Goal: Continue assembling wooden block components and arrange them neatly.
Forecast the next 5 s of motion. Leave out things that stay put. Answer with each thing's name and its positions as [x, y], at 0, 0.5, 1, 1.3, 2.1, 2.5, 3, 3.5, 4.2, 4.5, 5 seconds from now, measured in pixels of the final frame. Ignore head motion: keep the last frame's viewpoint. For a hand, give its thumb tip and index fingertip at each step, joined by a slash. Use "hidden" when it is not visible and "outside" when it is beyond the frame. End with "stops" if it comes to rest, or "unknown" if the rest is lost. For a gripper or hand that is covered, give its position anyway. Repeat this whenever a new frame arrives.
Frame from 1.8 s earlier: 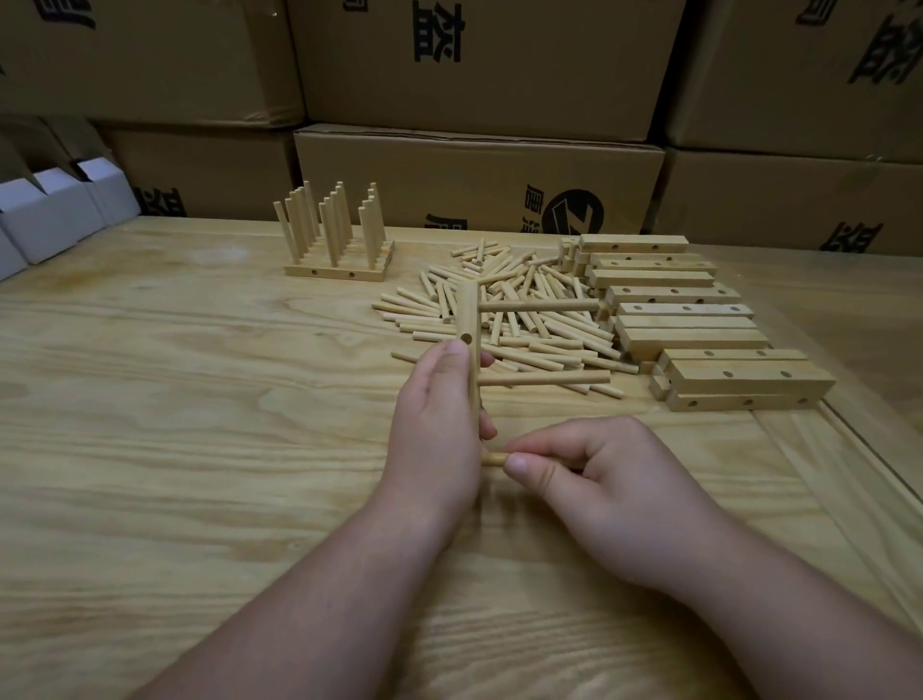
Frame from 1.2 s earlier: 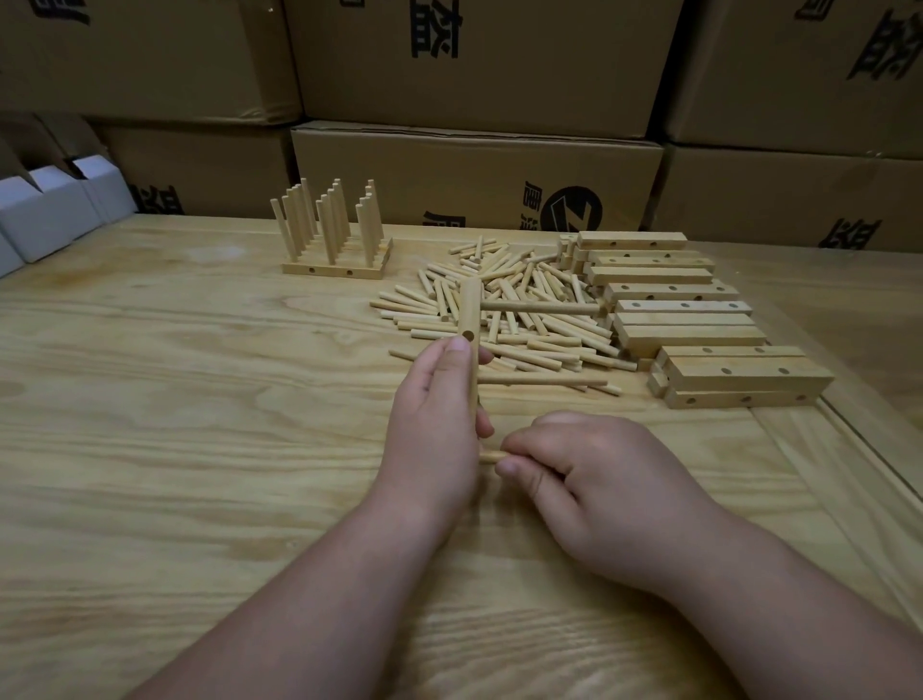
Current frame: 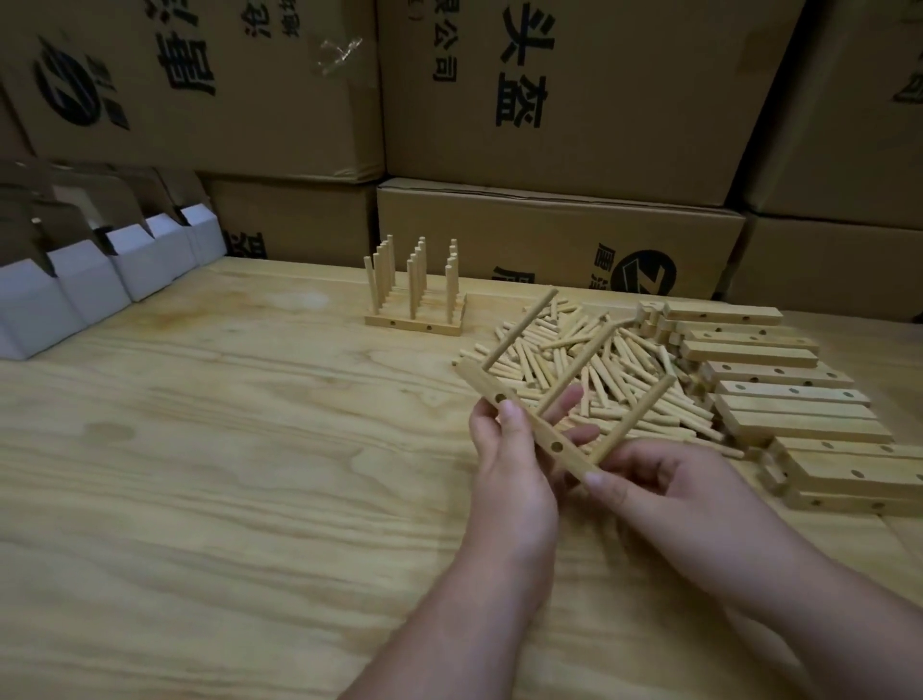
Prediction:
wooden bar with pegs: [526, 420] [417, 326] hidden hidden [411, 333] stops
wooden dowel: [632, 419] [471, 288] hidden hidden [450, 302] stops
wooden bar with holes: [862, 478] [862, 478] [862, 478] [862, 478] [862, 478] [862, 478] [875, 470] [890, 462] [663, 468] [617, 443] [511, 445]
left hand: [506, 396]/[517, 377] [515, 415]/[546, 406] unknown
right hand: [579, 479]/[572, 481] [466, 325]/[468, 318] unknown

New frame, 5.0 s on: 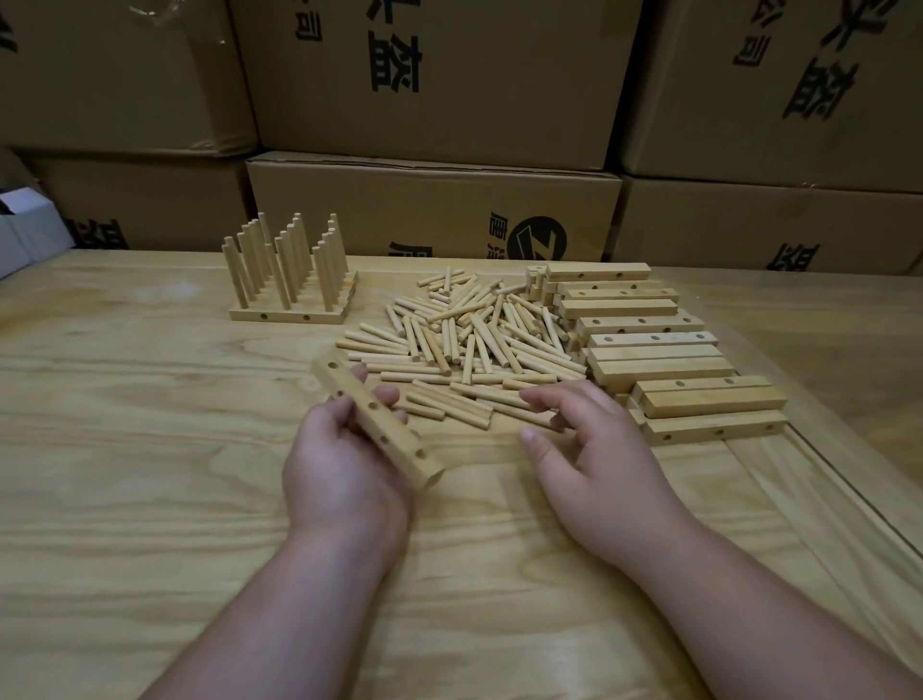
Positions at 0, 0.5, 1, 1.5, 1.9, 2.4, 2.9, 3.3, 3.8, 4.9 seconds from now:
wooden bar with holes: [376, 420] [381, 429] [438, 446] [435, 443] [436, 446] [451, 475] [438, 498] [435, 502] [435, 504] [453, 471]
wooden dowel: hidden hidden [541, 431] [543, 428] [542, 393] [529, 407] [526, 420] [525, 431] [529, 435] [549, 413]
left hand: [357, 392]/[375, 361] [368, 397]/[395, 366] [438, 409]/[478, 383] [428, 410]/[462, 381] [429, 403]/[468, 382] [462, 391]/[475, 401] [474, 390]/[472, 404] [475, 399]/[470, 408] [488, 402]/[475, 409] [488, 394]/[489, 403]
right hand: [524, 425]/[516, 390] [507, 454]/[492, 414] [537, 433]/[541, 396] [545, 431]/[548, 409] [551, 408]/[548, 397] [535, 414]/[524, 401] [521, 425]/[516, 403] [518, 429]/[510, 428] [514, 426]/[510, 457] [538, 391]/[551, 357]

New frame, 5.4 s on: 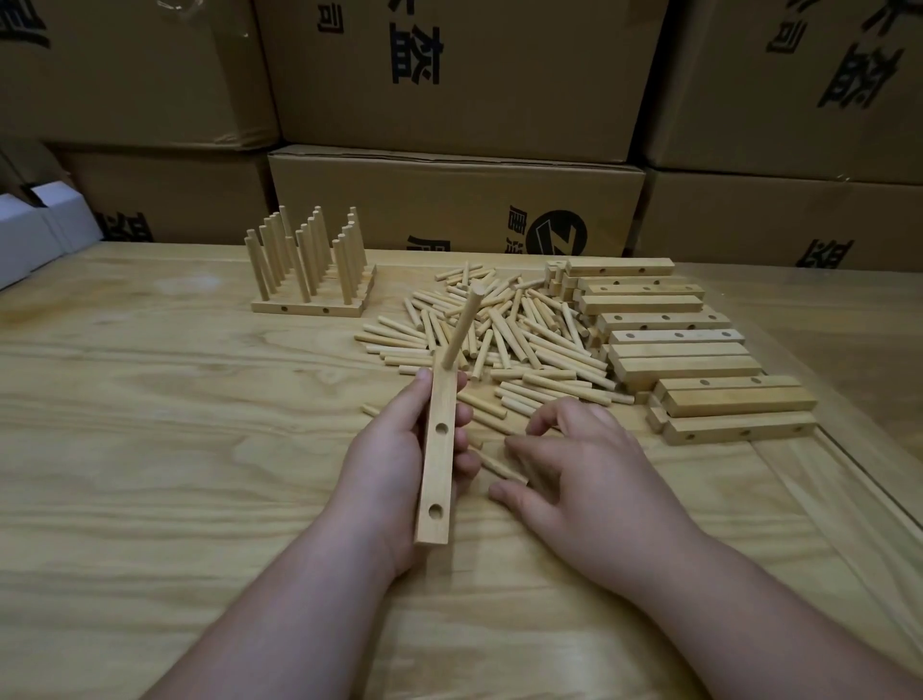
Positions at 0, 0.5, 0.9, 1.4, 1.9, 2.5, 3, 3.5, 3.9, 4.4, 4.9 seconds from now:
wooden bar with holes: [440, 442] [433, 439] [431, 438] [441, 445] [453, 458] [454, 448] [337, 410] [414, 433] stops
wooden dowel: [461, 329] [470, 334] [491, 347] [515, 362] [533, 380] [524, 365] [339, 292] [467, 330] [432, 326] [418, 324] [422, 326]
wooden dowel: [499, 468] [506, 408] [502, 424] [512, 439] [526, 455] [531, 438] [369, 348] [475, 394] [450, 374] [439, 370] [447, 374]
wooden dowel: [378, 414] [378, 414] [378, 414] [378, 414] [378, 414] [378, 414] [378, 414] [378, 414] [378, 414] [460, 480] [506, 470]
left hand: [435, 367]/[477, 380] [420, 359]/[465, 372] [429, 359]/[462, 380] [454, 364]/[478, 376] [466, 372]/[479, 391] [440, 362]/[471, 373] [297, 348]/[340, 334] [404, 359]/[446, 364] [382, 361]/[421, 368] stops
right hand: [490, 484]/[498, 455] [544, 421]/[539, 420] [535, 437]/[529, 429] [514, 451]/[502, 427] [503, 454]/[487, 462] [514, 418]/[513, 402] [542, 417]/[525, 437] [492, 475]/[478, 471] [482, 492]/[482, 481] [476, 501]/[450, 463] [487, 484]/[489, 442]

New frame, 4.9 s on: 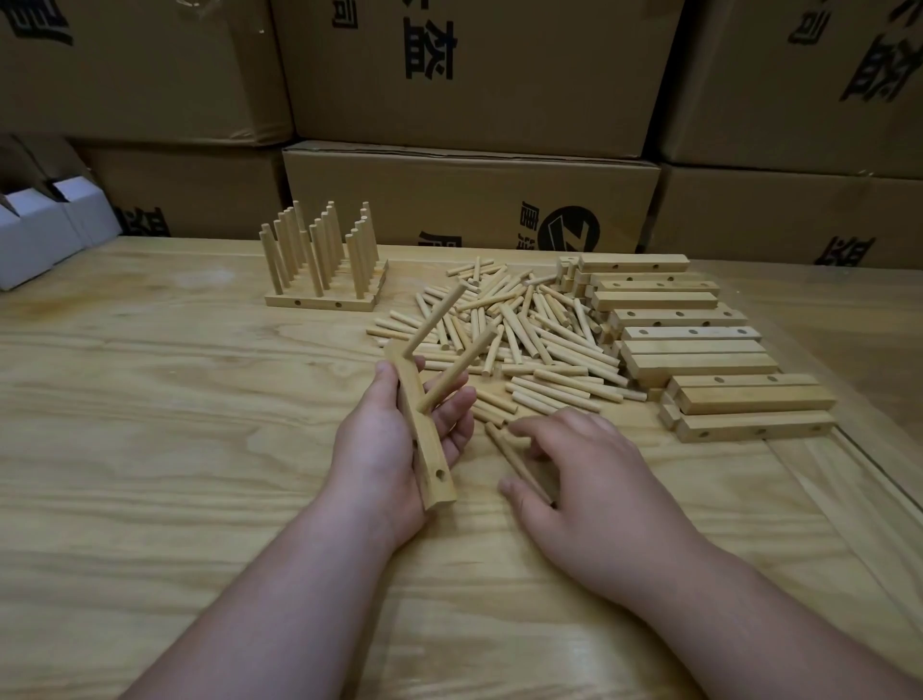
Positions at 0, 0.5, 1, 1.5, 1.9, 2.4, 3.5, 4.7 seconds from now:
wooden bar with holes: [421, 421] [421, 414] [429, 411] [450, 408] [437, 400] [455, 385] hidden [317, 310]
wooden dowel: [434, 320] [433, 314] [460, 318] [513, 332] [442, 300] [444, 288] hidden [267, 268]
wooden dowel: [459, 368] [466, 369] [483, 386] [522, 404] [485, 348] [500, 328] hidden [310, 268]
wooden dowel: [518, 463] [502, 439] [508, 477] [520, 482] [524, 407] [520, 371] hidden [354, 271]
left hand: [388, 358]/[431, 360] [379, 348]/[419, 341] [392, 345]/[429, 339] [437, 347]/[461, 338] [407, 361]/[434, 344] [424, 358]/[438, 330] unknown
right hand: [498, 478]/[500, 436] [526, 446]/[519, 449] [491, 490]/[485, 476] [492, 483]/[482, 470] [529, 433]/[533, 401] [513, 439]/[513, 435] unknown

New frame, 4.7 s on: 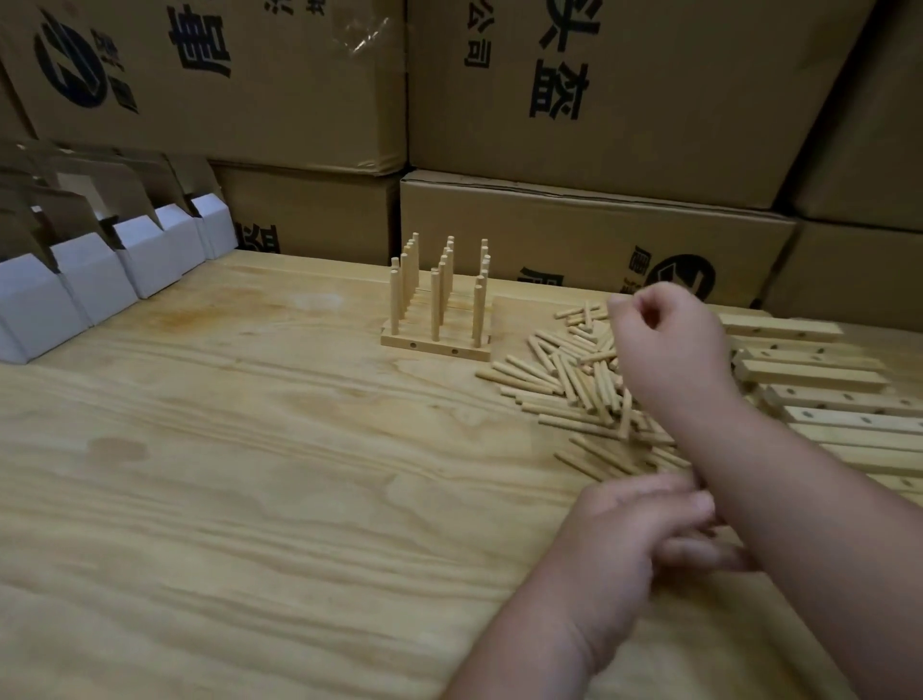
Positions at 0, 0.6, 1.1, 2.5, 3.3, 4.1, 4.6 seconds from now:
wooden bar with holes: outside outside outside [783, 525] [629, 494] [642, 548] [642, 545]
wooden dowel: hidden hidden hidden hidden [673, 506] [702, 455] [721, 467]

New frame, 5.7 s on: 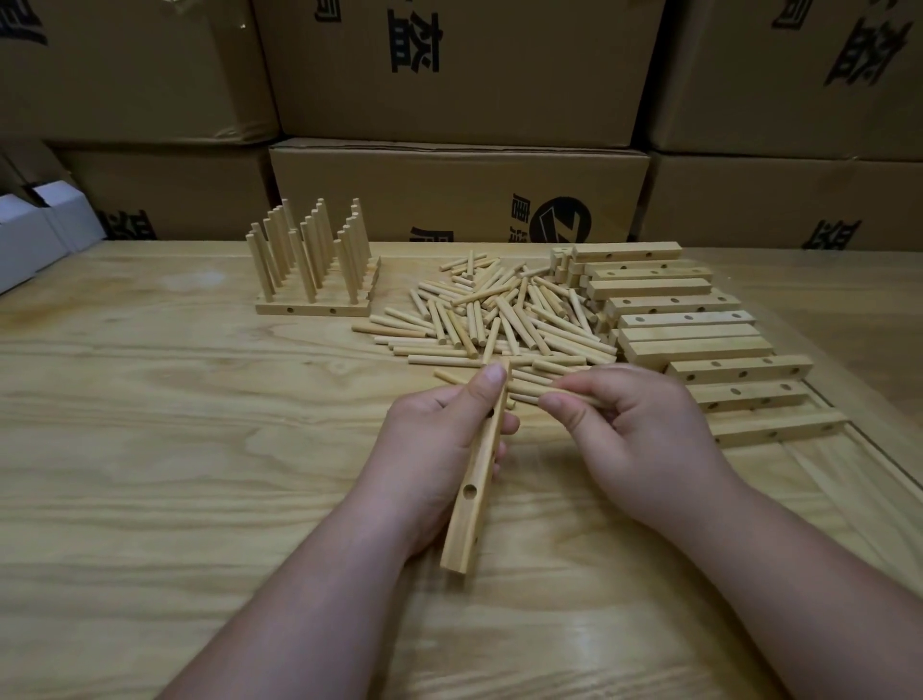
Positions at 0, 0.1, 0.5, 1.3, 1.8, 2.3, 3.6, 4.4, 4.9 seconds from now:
wooden bar with holes: [477, 465] [481, 468] [465, 445] [423, 418] [432, 420] [437, 426] [414, 365] stops
wooden dowel: [555, 395] [559, 397] [534, 351] [439, 303] [482, 323] [496, 337] [421, 263] [446, 265] [450, 272]
wooden dowel: hidden hidden hidden [480, 440] [500, 416] [506, 423] [431, 320] [456, 322] [461, 328]
wooden dowel: [470, 387] [470, 387] [470, 387] [470, 387] [470, 387] [470, 387] [470, 387] [488, 433] [475, 405]
left hand: [506, 363]/[523, 403] [513, 360]/[524, 410] [449, 335]/[494, 375] [373, 329]/[431, 343] [393, 323]/[449, 362] [416, 329]/[457, 362] [396, 350]/[441, 347] [398, 344]/[439, 352] [391, 343]/[427, 357]
right hand: [544, 392]/[540, 386] [546, 395]/[542, 390] [592, 342]/[565, 334] [499, 454]/[497, 435] [516, 430]/[509, 416] [514, 430]/[506, 419] [536, 396]/[511, 381] [517, 434]/[513, 432] [527, 416]/[519, 405]

